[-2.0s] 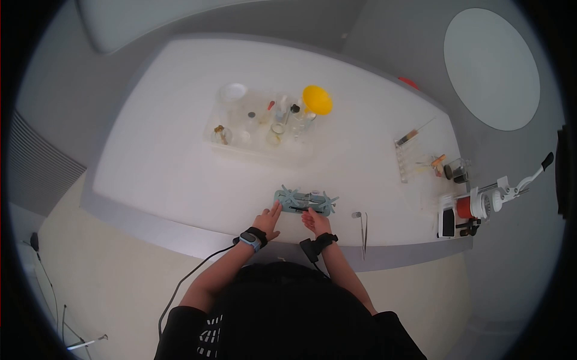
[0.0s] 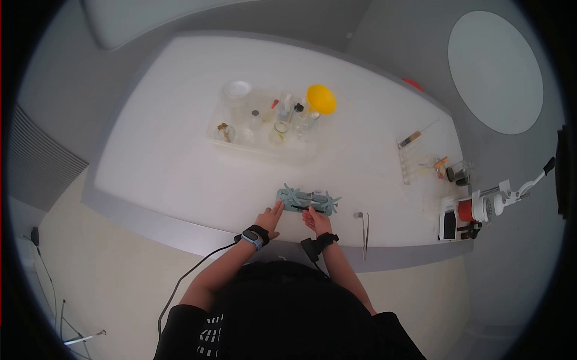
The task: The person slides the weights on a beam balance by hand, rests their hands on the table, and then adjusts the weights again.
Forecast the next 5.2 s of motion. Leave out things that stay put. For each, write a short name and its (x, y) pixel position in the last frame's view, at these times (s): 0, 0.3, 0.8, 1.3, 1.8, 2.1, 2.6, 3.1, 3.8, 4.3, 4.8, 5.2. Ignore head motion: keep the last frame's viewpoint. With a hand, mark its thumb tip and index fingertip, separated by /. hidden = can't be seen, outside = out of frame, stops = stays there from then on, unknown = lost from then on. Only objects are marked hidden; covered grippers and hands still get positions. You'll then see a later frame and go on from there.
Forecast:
left hand: (277, 233)/(281, 203) (277, 234)/(282, 204) (282, 232)/(283, 208) (291, 230)/(289, 206) (293, 229)/(290, 206) stops

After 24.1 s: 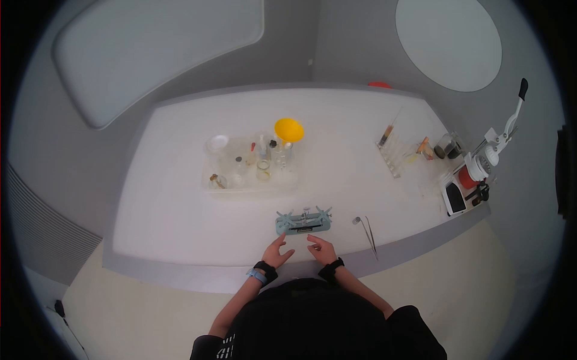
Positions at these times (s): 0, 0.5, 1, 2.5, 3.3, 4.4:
right hand: (310, 247)/(310, 237) (310, 248)/(309, 237) (309, 249)/(310, 238) (301, 242)/(301, 230) (296, 240)/(295, 227) (295, 243)/(295, 229)

